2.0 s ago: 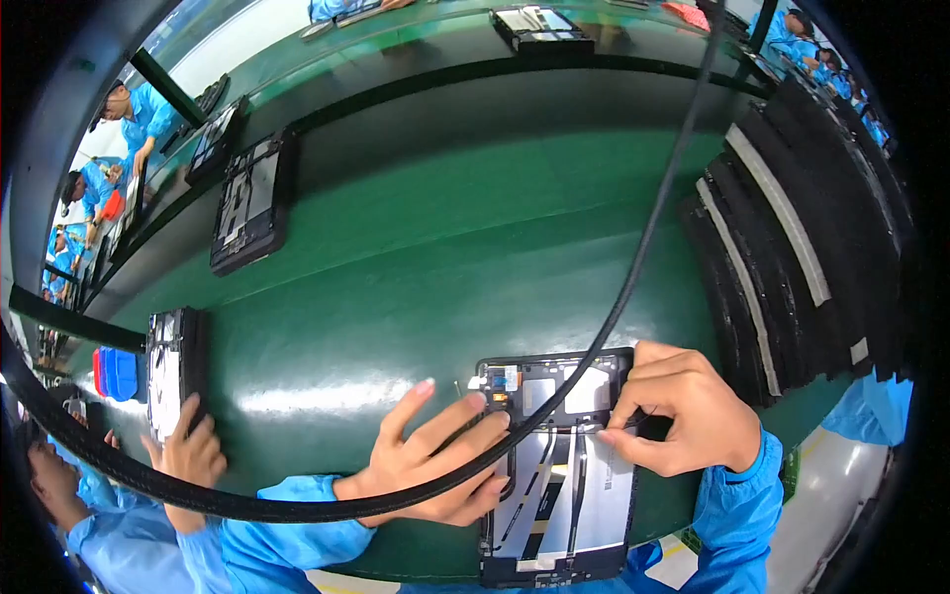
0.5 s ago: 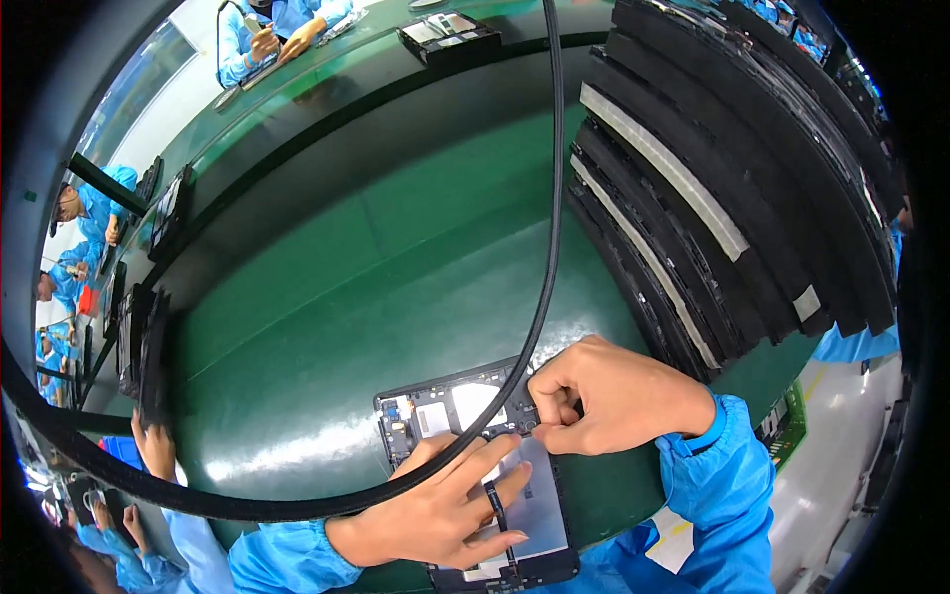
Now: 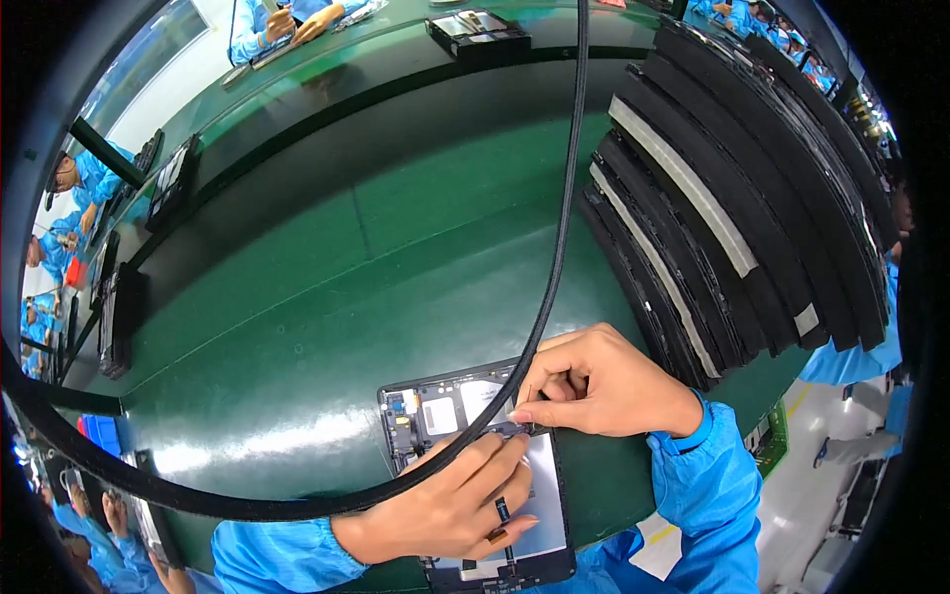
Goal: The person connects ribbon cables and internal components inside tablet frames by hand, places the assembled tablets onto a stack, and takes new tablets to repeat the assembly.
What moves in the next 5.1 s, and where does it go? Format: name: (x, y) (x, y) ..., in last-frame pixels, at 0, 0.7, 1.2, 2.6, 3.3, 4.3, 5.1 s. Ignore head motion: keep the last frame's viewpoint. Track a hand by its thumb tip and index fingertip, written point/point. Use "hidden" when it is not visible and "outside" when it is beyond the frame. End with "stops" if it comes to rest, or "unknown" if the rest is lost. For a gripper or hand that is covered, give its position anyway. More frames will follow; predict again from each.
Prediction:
open tablet frame with ribbon cables: (478, 475) (479, 473) (479, 479) (479, 481) (478, 484) (477, 489) (465, 495)
left hand: (526, 517)/(524, 467) (522, 511)/(521, 463) (523, 505)/(508, 469) (521, 505)/(494, 478) (480, 504)/(472, 483) (401, 452)/(402, 436) (403, 481)/(362, 475)
right hand: (523, 419)/(534, 409) (504, 417)/(505, 403) (536, 433)/(497, 361) (538, 428)/(499, 359) (535, 427)/(500, 359) (457, 428)/(420, 418) (445, 534)/(452, 522)

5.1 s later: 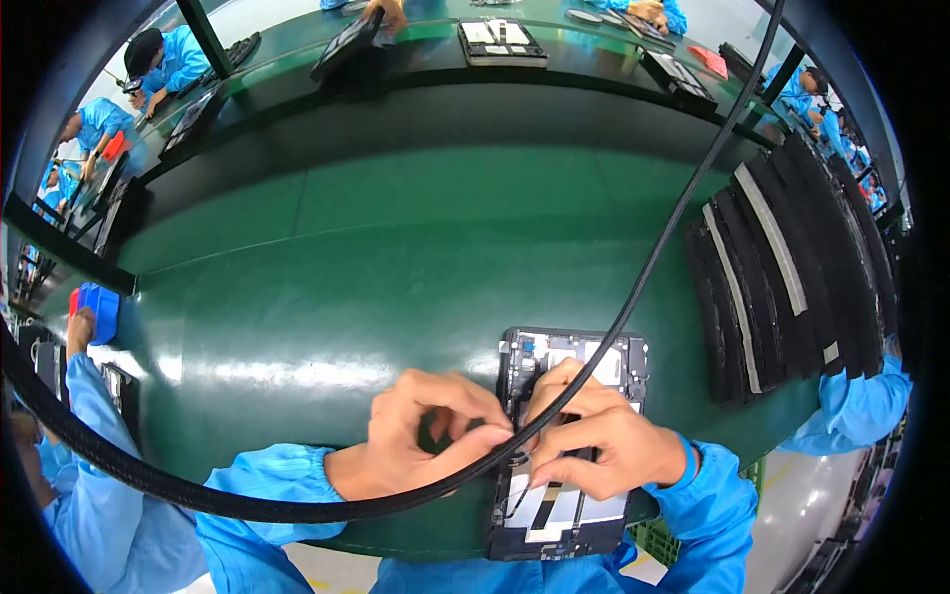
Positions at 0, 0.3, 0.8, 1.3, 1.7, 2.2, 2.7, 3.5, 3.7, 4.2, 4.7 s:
open tablet frame with ribbon cables: (568, 445) (571, 430) (580, 428) (593, 426) (592, 435) (603, 428) (618, 418) (600, 420) (610, 422) (585, 413) (615, 448)
left hand: (500, 427)/(473, 410) (461, 513)/(485, 502) (474, 509)/(483, 492) (479, 488)/(488, 466) (465, 471)/(490, 462) (467, 447)/(490, 444) (484, 441)/(497, 425) (493, 451)/(501, 422) (497, 447)/(501, 419) (495, 437)/(513, 397) (490, 424)/(496, 402)
right hand: (533, 488)/(540, 476) (527, 456)/(538, 444) (520, 457)/(523, 442) (524, 442)/(533, 426) (522, 425)/(526, 408) (516, 405)/(521, 393) (512, 401)/(523, 384) (521, 394)/(531, 384) (521, 395)/(529, 384) (531, 389)/(537, 382) (545, 368)/(551, 308)

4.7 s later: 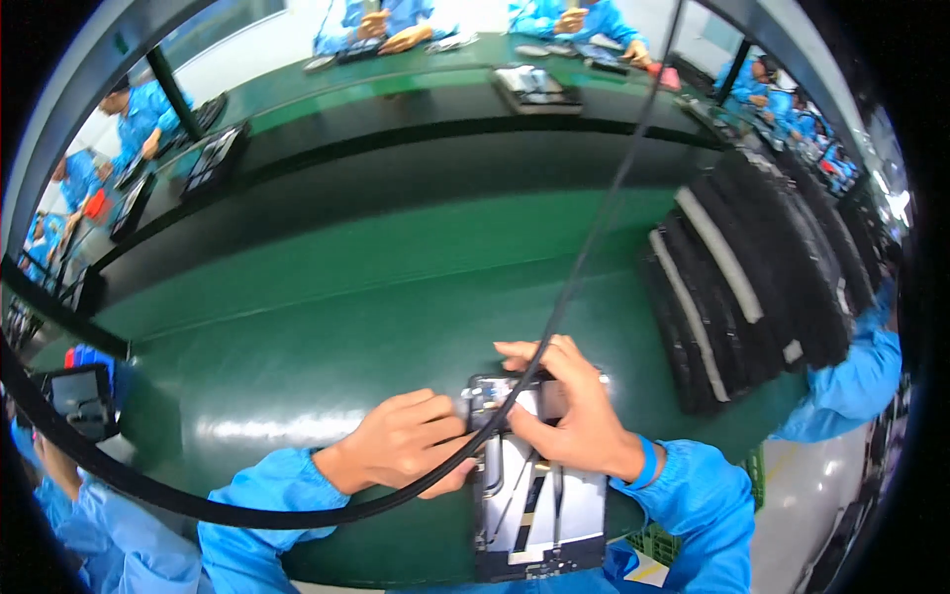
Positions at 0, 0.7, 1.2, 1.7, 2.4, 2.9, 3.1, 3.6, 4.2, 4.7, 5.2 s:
open tablet frame with ribbon cables: (540, 475) (448, 254) (293, 216) (293, 216) (293, 216) (293, 216) (293, 216) (293, 216) (293, 216) hidden hidden
open tablet frame with ribbon cables: (794, 230) (784, 249) (811, 214) (537, 446) (517, 475) stops
left hand: (463, 460)/(467, 440) (449, 321)/(466, 287) (402, 321)/(425, 292) (427, 397)/(430, 348) (443, 444)/(475, 369) (440, 452)/(478, 366) (442, 453)/(479, 365) (448, 453)/(492, 369) (437, 467)/(459, 443) (454, 482)/(459, 446) (460, 480)/(466, 451)
right hand: (506, 406)/(503, 352) (796, 342)/(822, 284) (837, 329)/(853, 279) (530, 532)/(504, 513) (490, 404)/(492, 391) (497, 401)/(500, 387) (495, 406)/(498, 392) (498, 428)/(505, 414) (505, 444)/(514, 434) (505, 450)/(512, 437) (552, 431)/(562, 426)

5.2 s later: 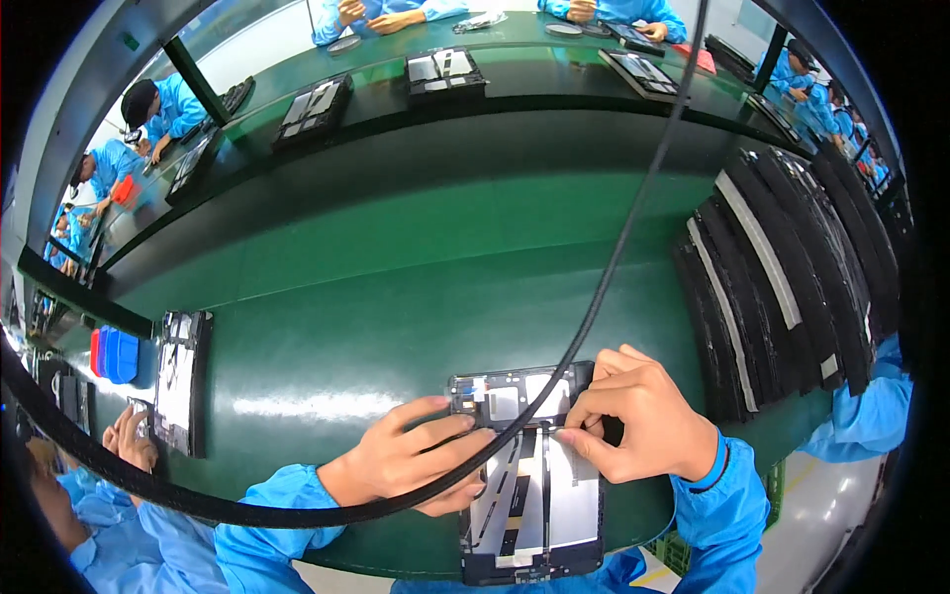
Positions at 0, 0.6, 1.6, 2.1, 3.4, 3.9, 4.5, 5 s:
left hand: (471, 478)/(480, 449) (525, 516)/(550, 495) (543, 503)/(568, 465) (560, 515)/(556, 475) (554, 506)/(555, 461) (554, 502)/(562, 457) (555, 495)/(555, 464) (562, 496)/(549, 468)
right hand: (571, 436)/(582, 431) (585, 434)/(609, 433) (591, 433)/(611, 430) (582, 414)/(594, 411) (572, 408)/(580, 397) (559, 408)/(562, 393) (549, 409)/(550, 387) (587, 438)/(564, 377)

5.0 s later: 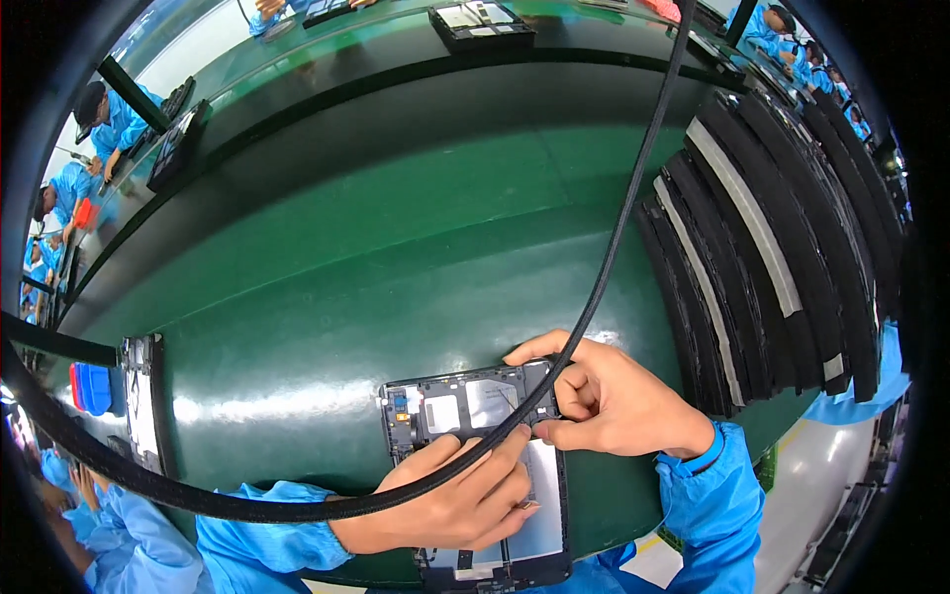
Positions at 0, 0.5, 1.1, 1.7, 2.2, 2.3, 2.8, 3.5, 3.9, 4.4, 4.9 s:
open tablet frame with ribbon cables: (478, 475) (487, 473) (504, 469) (511, 469) (507, 469) (507, 469) (507, 470) (507, 471) (504, 471) stops
left hand: (524, 499)/(505, 472) (520, 496)/(512, 464) (407, 552)/(411, 530) (425, 568)/(423, 542) (420, 535)/(411, 506) (420, 536)/(414, 507) (422, 535)/(415, 506) (418, 538)/(410, 504) (417, 518)/(407, 487) (411, 499)/(397, 467) (417, 521)/(409, 481)
right hand: (546, 438)/(517, 370) (550, 434)/(519, 361) (472, 516)/(458, 504) (460, 500)/(449, 488) (465, 461)/(450, 450) (470, 460)/(452, 450) (466, 462)/(444, 446) (438, 440)/(418, 443) (441, 440)/(412, 439) (438, 441)/(403, 436) (428, 440)/(401, 431)

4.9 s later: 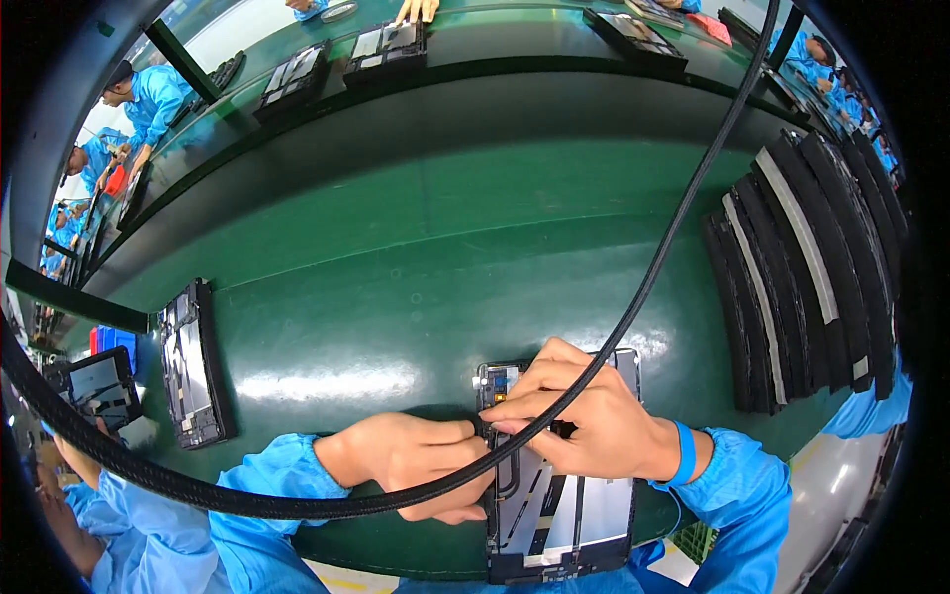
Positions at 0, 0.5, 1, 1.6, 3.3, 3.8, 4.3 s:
open tablet frame with ribbon cables: (560, 468) (561, 470) (561, 468) (561, 470) (436, 163) stops
open tablet frame with ribbon cables: (849, 235) (849, 235) (849, 235) (849, 235) (832, 232) (868, 225) (739, 376)
left hand: (485, 510)/(480, 469) (484, 480)/(481, 433) (483, 470)/(488, 433) (484, 455)/(493, 430) (220, 389)/(234, 379) (156, 287)/(176, 268) unknown
right hand: (509, 426)/(487, 415) (518, 429)/(509, 420) (526, 425)/(511, 417) (525, 410)/(505, 383) (854, 344)/(881, 291) unknown

